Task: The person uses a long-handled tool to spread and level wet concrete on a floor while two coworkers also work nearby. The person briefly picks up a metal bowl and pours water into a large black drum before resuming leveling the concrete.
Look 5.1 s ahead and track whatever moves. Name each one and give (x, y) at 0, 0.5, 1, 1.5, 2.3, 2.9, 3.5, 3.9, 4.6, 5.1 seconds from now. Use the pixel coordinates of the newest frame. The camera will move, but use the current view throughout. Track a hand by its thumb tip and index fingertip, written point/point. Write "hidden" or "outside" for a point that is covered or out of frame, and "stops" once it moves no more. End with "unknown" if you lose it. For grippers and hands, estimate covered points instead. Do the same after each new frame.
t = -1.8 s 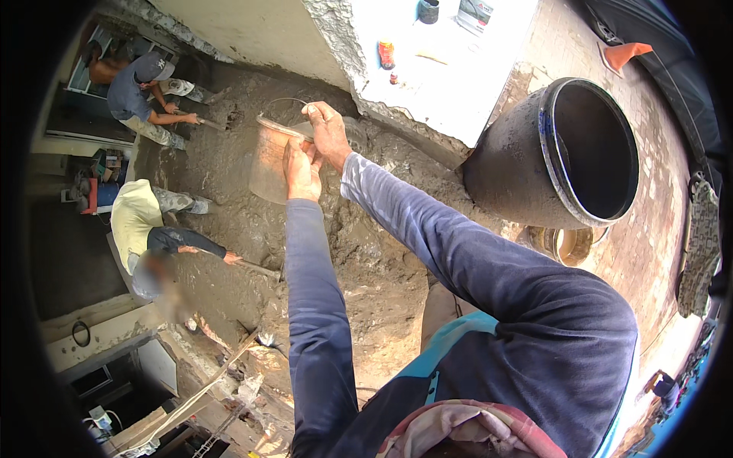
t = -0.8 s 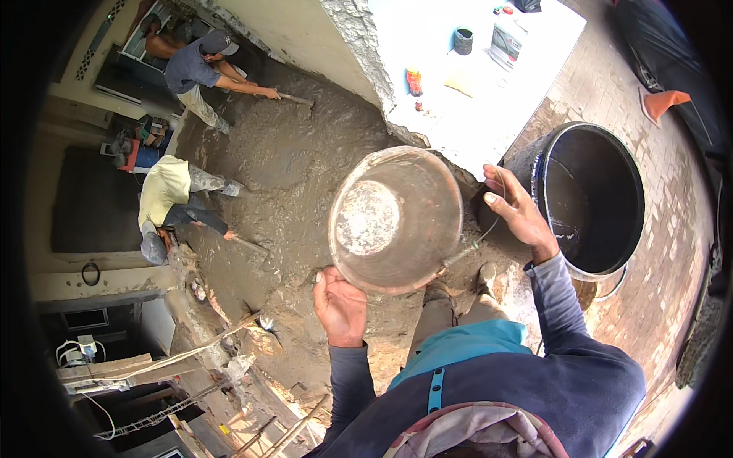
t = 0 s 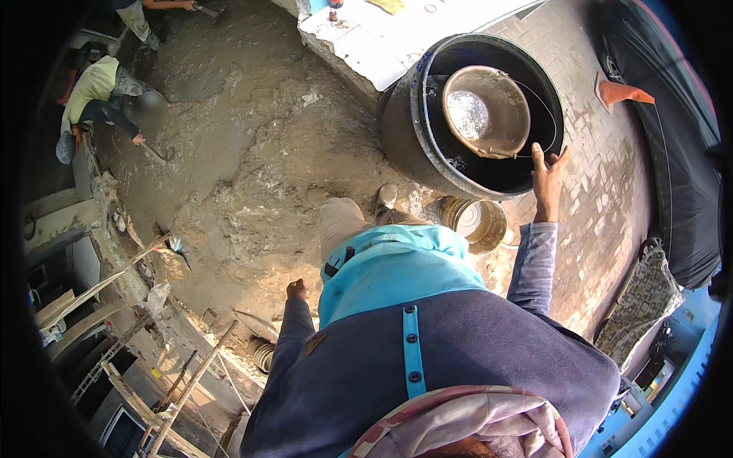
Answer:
small mud-stained bucket with wire handle: (486, 112) (461, 125) stops
hoe with dark wooden handle: hidden hidden hidden hidden hidden (388, 257) (402, 263) (414, 259) hidden hidden
left hand: (301, 275)/(301, 277) (295, 244)/(296, 240) (258, 273)/(260, 272) (265, 277)/(268, 276) (235, 271)/(236, 267) (234, 246)/(236, 240) (256, 299)/(259, 298) (246, 280)/(249, 278) (229, 226)/(232, 225) (237, 250)/(241, 248)
right hand: (536, 148)/(560, 148) (439, 136)/(448, 127) (463, 121)/(472, 128) (457, 124)/(467, 127) (356, 321)/(364, 323) (402, 281)/(407, 288) (410, 280)/(418, 285) (427, 282)/(439, 283) (420, 249)/(424, 249) (375, 149)/(378, 148)

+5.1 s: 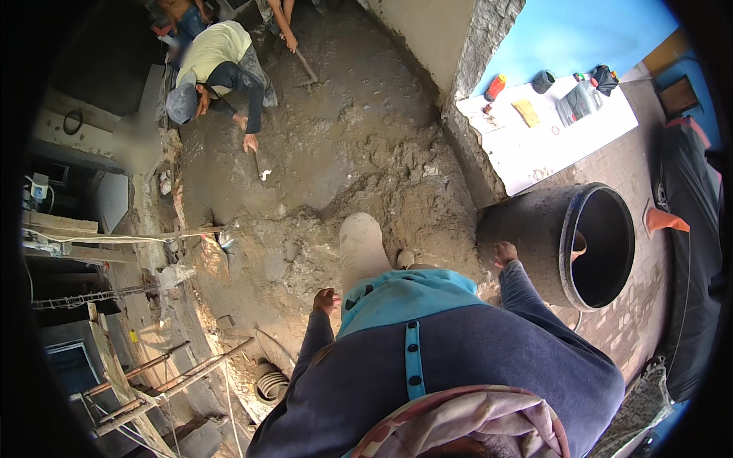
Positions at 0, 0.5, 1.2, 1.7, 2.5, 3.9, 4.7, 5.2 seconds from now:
left hand: (333, 289)/(334, 288) (331, 276)/(334, 279) (292, 84)/(294, 89) (313, 28)/(315, 33) outside outside outside outside/(420, 9)
right hand: (495, 246)/(495, 244) (438, 180)/(441, 175) (419, 45)/(426, 40) outside outside outside outside/(360, 4) (423, 1)/(419, 11)

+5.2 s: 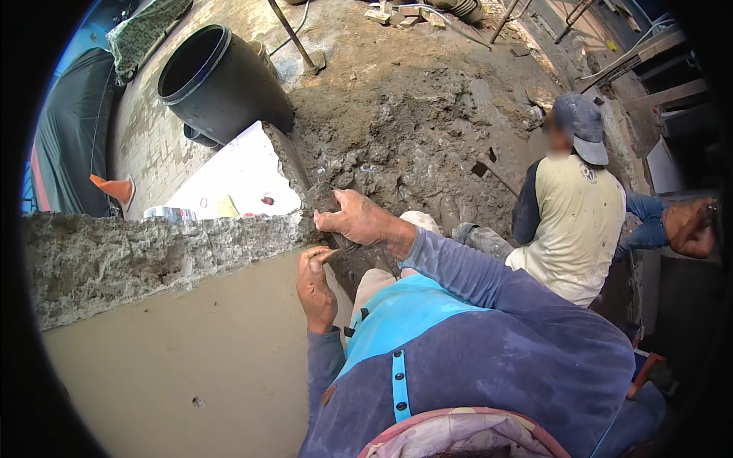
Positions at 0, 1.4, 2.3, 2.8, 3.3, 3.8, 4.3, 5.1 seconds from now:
D-handle shovel: hidden outside outside outside outside outside (324, 4) (344, 12)
hoe with dark wooden handle: (293, 37) (293, 37) (289, 34) (277, 26) (293, 16) stops
left hand: (312, 258)/(328, 246) (346, 22)/(355, 22) (283, 5)/(270, 13) (267, 2)/(261, 7) outside outside (328, 25)/(329, 22) (350, 41)/(353, 38)
right hand: (314, 221)/(326, 219) outside outside outside outside outside outside outside

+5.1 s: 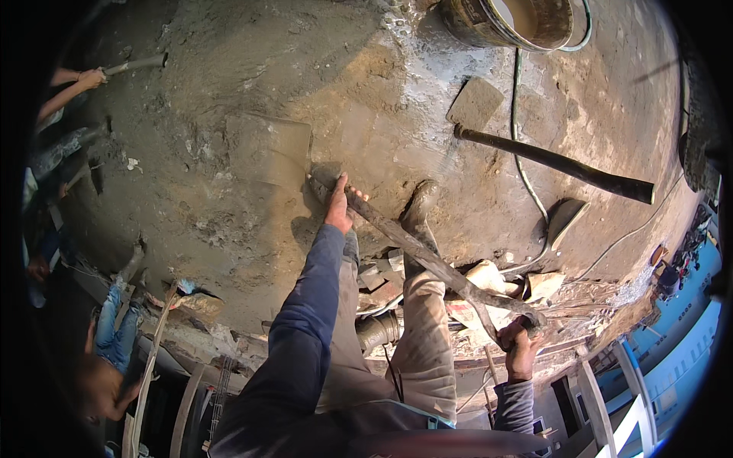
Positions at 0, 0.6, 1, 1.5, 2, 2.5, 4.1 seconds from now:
D-handle shovel: (395, 232) (472, 222) (425, 114) (334, 122) (232, 131) (214, 146) (141, 108)
left hand: (348, 176)/(350, 185) (465, 193)/(464, 198) (395, 73)/(393, 78) (320, 69)/(317, 73) (230, 82)/(229, 91) (189, 65)/(198, 72) (148, 61)/(153, 67)
right hand: (520, 328)/(520, 335) (549, 357)/(542, 364) (561, 260)/(554, 269) (480, 321)/(467, 334) (381, 332)/(377, 348) (363, 370)/(370, 362) (184, 233)/(187, 228)

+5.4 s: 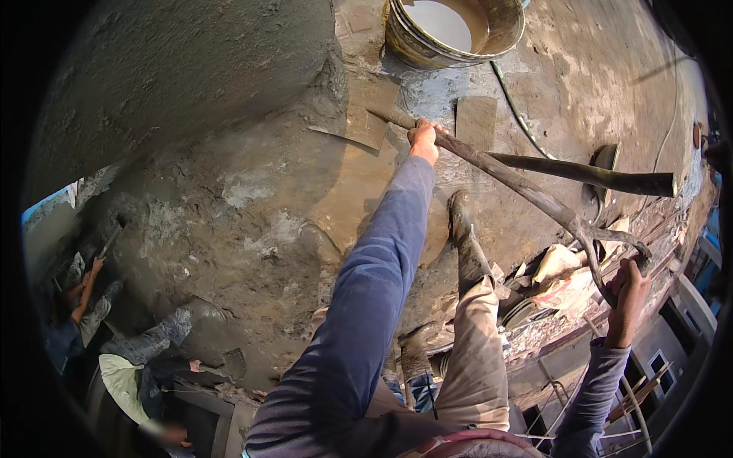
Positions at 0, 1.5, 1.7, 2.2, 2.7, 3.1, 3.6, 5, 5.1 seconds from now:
D-handle shovel: (493, 168) (147, 274) (140, 277) (462, 242) (368, 183) (322, 204) (145, 292) (371, 241) (372, 246)
left hand: (422, 117)/(429, 124) (126, 236)/(132, 233) (116, 251)/(125, 242) (447, 206)/(455, 212) (328, 156)/(334, 162) (291, 177)/(296, 181) (133, 260)/(140, 260) (339, 212)/(344, 217) (338, 216)/(343, 220)
right hand: (630, 262)/(628, 275) (199, 331)/(190, 328) (224, 345)/(211, 341) (611, 354)/(610, 355) (540, 228)/(543, 247) (528, 276)/(525, 296) (180, 342)/(173, 336) (540, 296)/(541, 317) (548, 306)/(546, 325)

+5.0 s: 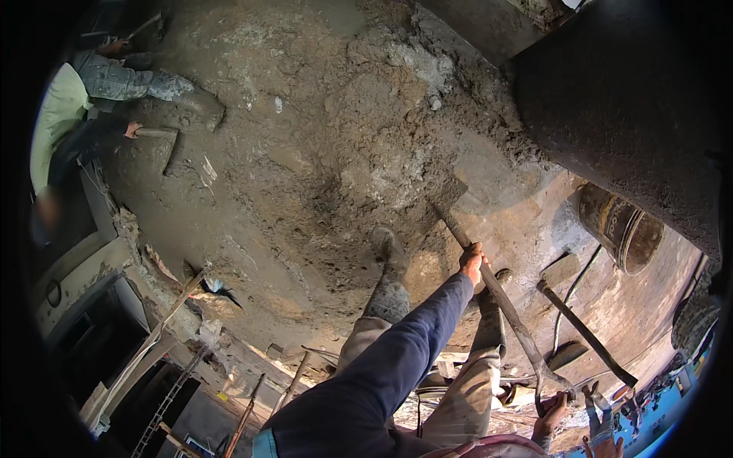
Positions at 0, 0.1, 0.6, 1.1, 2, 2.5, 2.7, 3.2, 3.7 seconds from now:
D-handle shovel: (495, 289) (490, 291) (442, 277) (268, 164) (540, 346) (539, 244) (527, 250) (406, 129) (270, 95)
left hand: (479, 242)/(479, 249) (477, 244)/(477, 250) (428, 223)/(428, 236) (247, 85)/(262, 97) (545, 323)/(542, 328) (530, 198)/(529, 203) (525, 212)/(524, 215) (377, 86)/(378, 93) (252, 65)/(256, 77)
right hand: (563, 391)/(558, 402) (560, 399)/(552, 409) (521, 402)/(511, 410) (331, 296)/(332, 285) (561, 449)/(556, 453) (577, 353)/(573, 362) (566, 367)/(560, 373) (545, 266)/(544, 273) (441, 207)/(445, 212)

